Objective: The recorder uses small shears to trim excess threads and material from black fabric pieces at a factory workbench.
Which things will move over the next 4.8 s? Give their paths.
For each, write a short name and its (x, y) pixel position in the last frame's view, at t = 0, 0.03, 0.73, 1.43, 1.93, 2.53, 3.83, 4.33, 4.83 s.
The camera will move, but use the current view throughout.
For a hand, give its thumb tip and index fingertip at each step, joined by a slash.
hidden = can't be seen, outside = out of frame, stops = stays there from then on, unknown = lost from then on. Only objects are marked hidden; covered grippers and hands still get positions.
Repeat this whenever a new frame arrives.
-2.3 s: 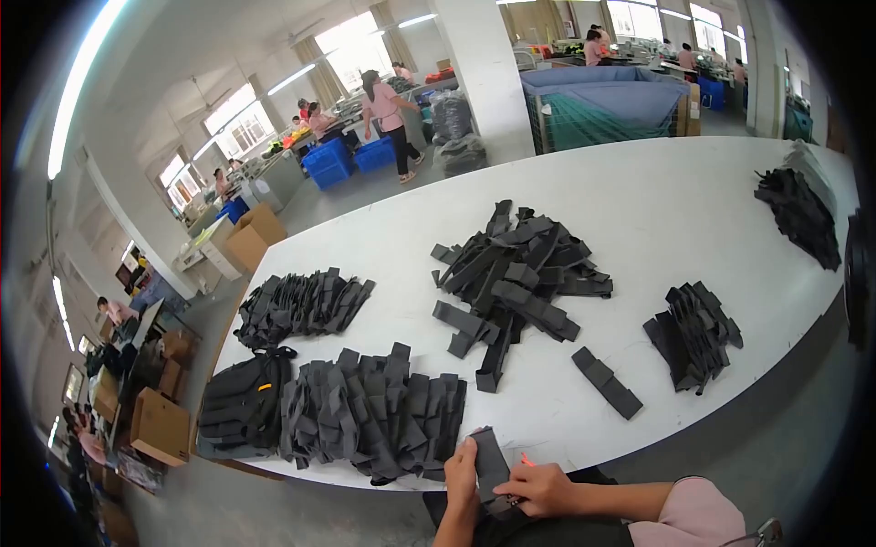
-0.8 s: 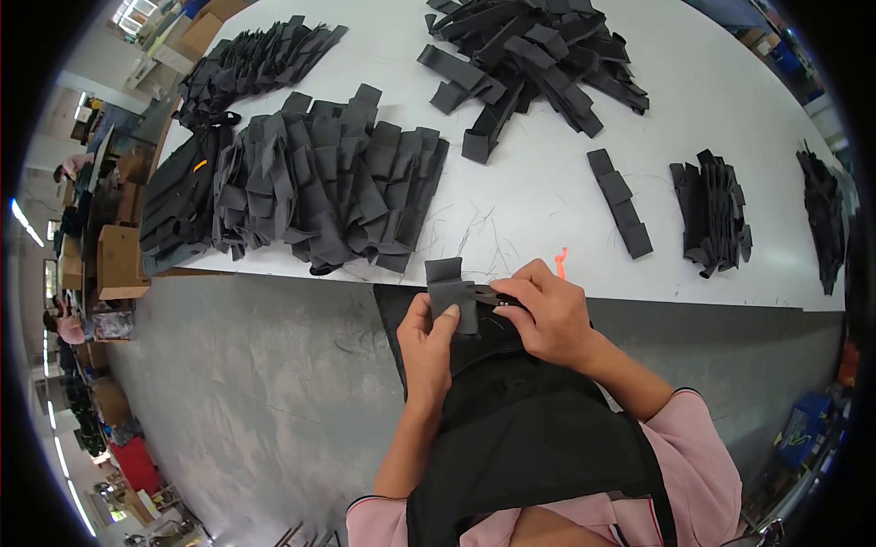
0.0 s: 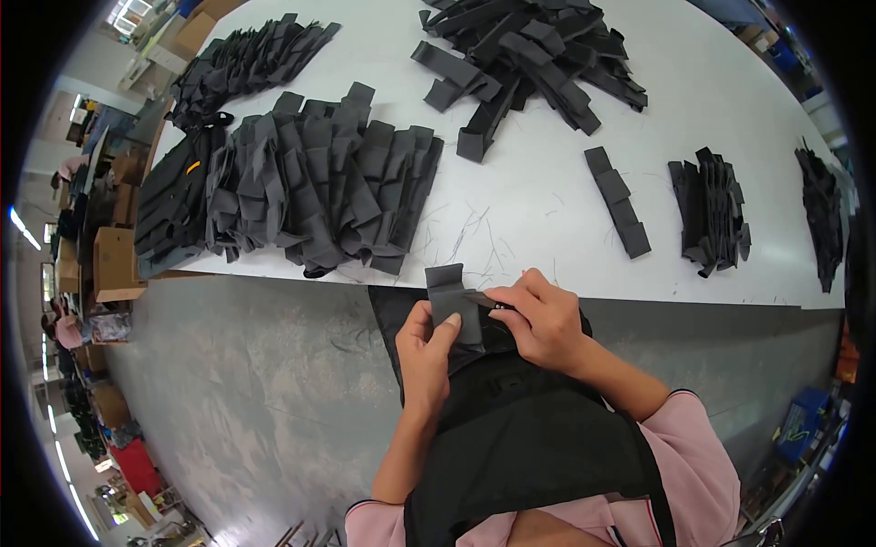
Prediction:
small thread shears with orange cord: (491, 304) (492, 304) (474, 314) (497, 327) (496, 293) (498, 339) (507, 330) (587, 277) (622, 217)
black fabric strip with loops: (453, 305) (454, 305) (439, 302) (462, 307) (447, 324) (446, 334) (458, 322) (249, 181) (259, 178)
black fabric strip with loops: (617, 202) (617, 202) (617, 202) (617, 202) (617, 202) (617, 202) (617, 202) (617, 202) (606, 188)
left hand: (456, 315)/(454, 308) (457, 315)/(454, 309) (463, 319)/(461, 318) (459, 311)/(464, 320) (440, 313)/(452, 310) (431, 313)/(443, 311) (442, 298)/(454, 311) (242, 176)/(251, 193) (207, 193)/(212, 179)
right hand: (500, 311)/(496, 294) (500, 312)/(496, 294) (478, 321)/(474, 299) (505, 331)/(486, 303) (478, 308)/(483, 299) (495, 346)/(495, 329) (504, 342)/(507, 324) (564, 273)/(559, 270) (609, 226)/(629, 208)

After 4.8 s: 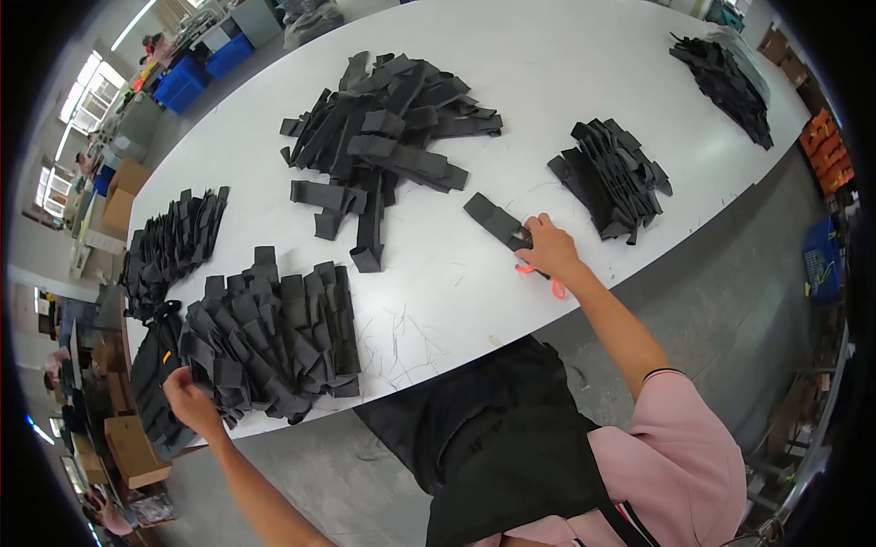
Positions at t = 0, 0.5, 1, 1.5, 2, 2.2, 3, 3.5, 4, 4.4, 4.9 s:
small thread shears with orange cord: (528, 241) (486, 321) (457, 321) (453, 338) (448, 369) (435, 388) (451, 400) (449, 401) (459, 397) (452, 402) (457, 409)
black fabric strip with loops: (501, 224) (435, 302) (428, 330) (428, 345) (426, 407) (423, 411) (439, 422) (443, 419) (446, 419) (443, 419) (444, 429)
left hand: (185, 386)/(184, 373) (462, 330)/(432, 314) (460, 366)/(446, 340) (418, 370)/(407, 347) (380, 381)/(413, 395) (377, 385)/(414, 401) (405, 389)/(435, 408) (406, 388)/(434, 408) (410, 390)/(426, 406) (415, 390)/(428, 410) (415, 394)/(442, 411)
right hand: (521, 256)/(531, 229) (463, 331)/(474, 320) (440, 348)/(441, 335) (461, 342)/(439, 325) (449, 387)/(437, 358) (446, 395)/(425, 374) (464, 413)/(435, 407) (465, 401)/(440, 396) (471, 407)/(452, 395) (475, 398)/(451, 394) (477, 406)/(453, 407)

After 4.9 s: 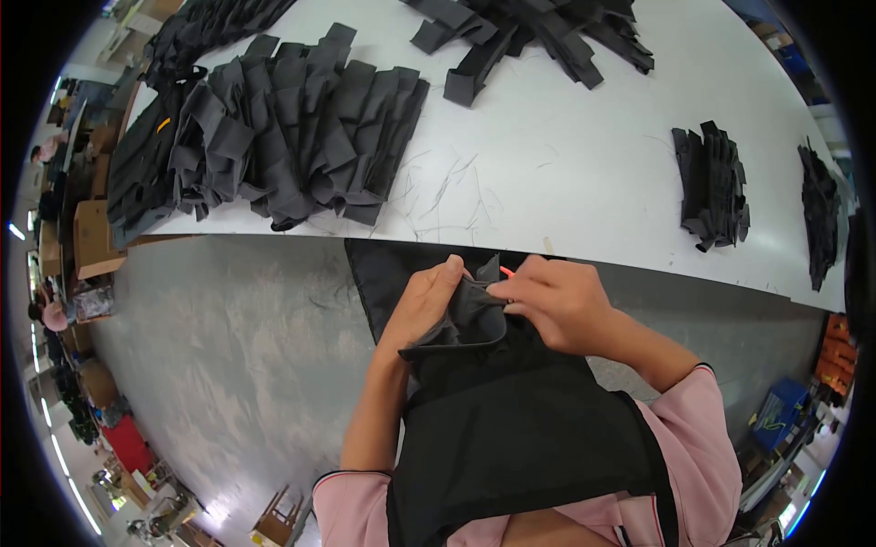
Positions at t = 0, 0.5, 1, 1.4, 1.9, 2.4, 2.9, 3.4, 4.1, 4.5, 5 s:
small thread shears with orange cord: (501, 295) (480, 293) (482, 293) (494, 301) (541, 316) (504, 255) (500, 272) (504, 280) (499, 280) (484, 287) (484, 285)
black fabric strip with loops: (468, 312) (467, 326) (469, 326) (469, 321) (483, 296) (451, 259) (445, 250) (458, 250) (427, 247) stops
left hand: (456, 253)/(470, 288) (466, 261)/(475, 299) (469, 263)/(467, 303) (464, 262)/(473, 299) (466, 269)/(464, 280) (470, 294)/(455, 254) (463, 289)/(445, 250) (473, 301)/(459, 254) (420, 254)/(453, 236) (417, 263)/(448, 235) (420, 261)/(448, 233)
right hand: (521, 303)/(501, 289) (513, 305)/(491, 301) (512, 303)/(492, 304) (513, 300)/(495, 291) (497, 325)/(506, 315) (477, 271)/(470, 267) (516, 285)/(508, 264) (519, 286)/(523, 271) (501, 290)/(497, 270) (494, 292)/(488, 275) (492, 295)/(489, 278)

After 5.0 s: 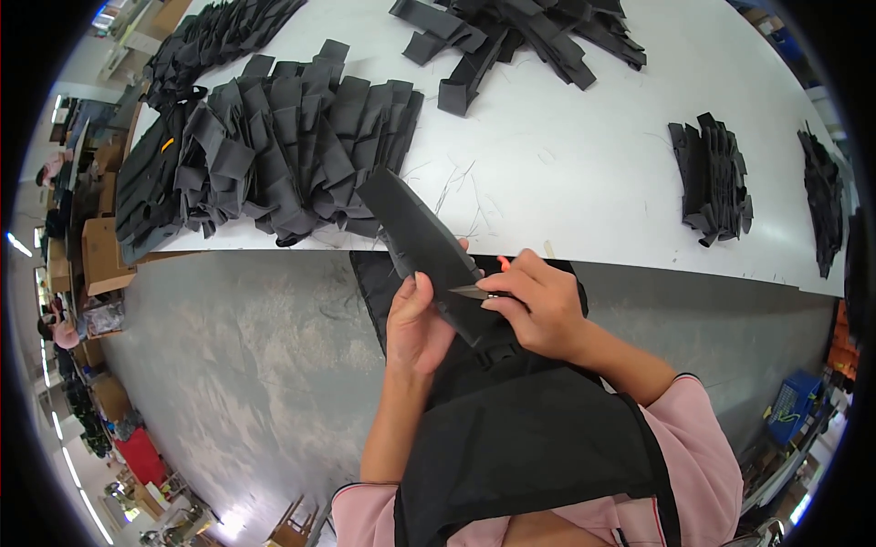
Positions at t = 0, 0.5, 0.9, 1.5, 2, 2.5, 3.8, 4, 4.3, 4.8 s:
small thread shears with orange cord: (483, 293) (508, 275) (499, 287) (497, 300) (482, 299) (469, 313) (482, 327) (481, 324) (499, 298) (489, 303)
black fabric strip with loops: (426, 254) (437, 261) (440, 261) (440, 262) (432, 269) (438, 273) (422, 251) (419, 252) (423, 252) (434, 292)
left hand: (420, 271)/(447, 242) (405, 266)/(442, 240) (414, 271)/(449, 250) (413, 278)/(445, 257) (412, 282)/(438, 277) (437, 288)/(443, 292) (407, 267)/(430, 254) (407, 267)/(430, 255) (414, 277)/(431, 260) (403, 284)/(455, 257)
right hand: (492, 301)/(488, 285) (511, 285)/(510, 264) (500, 298)/(500, 275) (505, 306)/(504, 286) (489, 310)/(486, 288) (468, 321)/(462, 302) (493, 330)/(486, 317) (500, 329)/(495, 320) (505, 302)/(501, 286) (460, 320)/(458, 305)

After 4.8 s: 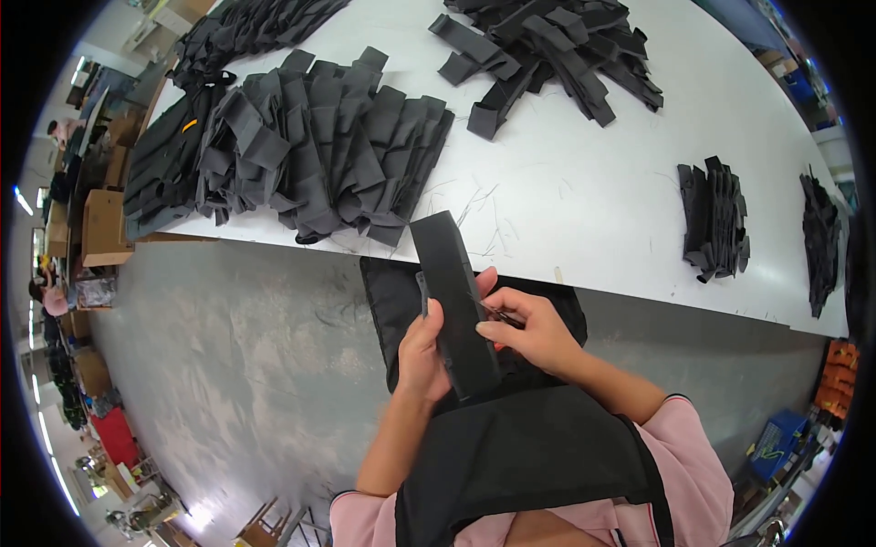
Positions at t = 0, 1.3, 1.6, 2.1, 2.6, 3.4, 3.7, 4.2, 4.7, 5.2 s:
small thread shears with orange cord: (504, 319) (499, 284) (482, 287) (492, 248) (504, 244) (530, 260) (510, 258) (517, 226) (526, 172) (584, 217)
black fabric strip with loops: (453, 304) (461, 307) (466, 310) (469, 316) (469, 309) (440, 289) (436, 283) (457, 250) (479, 254) (511, 239)
left hand: (427, 293)/(475, 273) (434, 299)/(467, 284) (447, 303)/(471, 283) (445, 286)/(475, 268) (466, 286)/(463, 244) (474, 301)/(467, 255) (467, 296)/(468, 250) (485, 271)/(486, 226) (482, 231)/(488, 227) (535, 229)/(517, 206)
right hand: (475, 333)/(474, 319) (507, 293)/(499, 273) (494, 295)/(487, 277) (490, 265)/(479, 236) (500, 256)/(498, 234) (529, 268)/(530, 247) (516, 270)/(519, 249) (490, 229)/(491, 231) (499, 172)/(501, 167) (570, 235)/(584, 200)

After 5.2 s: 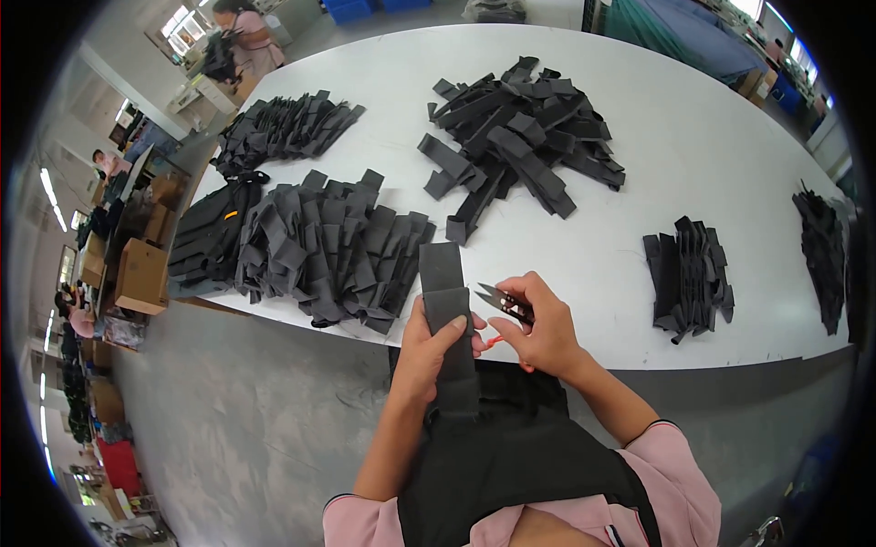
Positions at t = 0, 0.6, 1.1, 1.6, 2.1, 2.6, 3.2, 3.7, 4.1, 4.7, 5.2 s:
small thread shears with orange cord: (506, 304) (476, 318) (451, 315) (451, 310) (471, 311) (469, 342) (471, 305) (467, 307) (456, 314) (460, 303) (454, 327)
black fabric strip with loops: (449, 325) (437, 332) (426, 326) (431, 313) (439, 326) (440, 321) (436, 320) (442, 322) (445, 325) (446, 324) (441, 333)
left hand: (464, 317)/(456, 301) (449, 333)/(443, 311) (438, 323)/(428, 292) (440, 322)/(416, 282) (449, 328)/(443, 304) (445, 327)/(442, 312) (444, 330)/(447, 320) (449, 335)/(436, 300) (451, 341)/(441, 307) (451, 336)/(448, 308) (441, 344)/(449, 330)
right hand: (496, 319)/(504, 291) (480, 323)/(475, 308) (451, 320)/(446, 301) (448, 316)/(443, 298) (454, 320)/(460, 305) (460, 348)/(458, 335) (477, 311)/(473, 296) (469, 312)/(464, 292) (460, 320)/(453, 299) (463, 315)/(459, 297) (457, 333)/(453, 320)

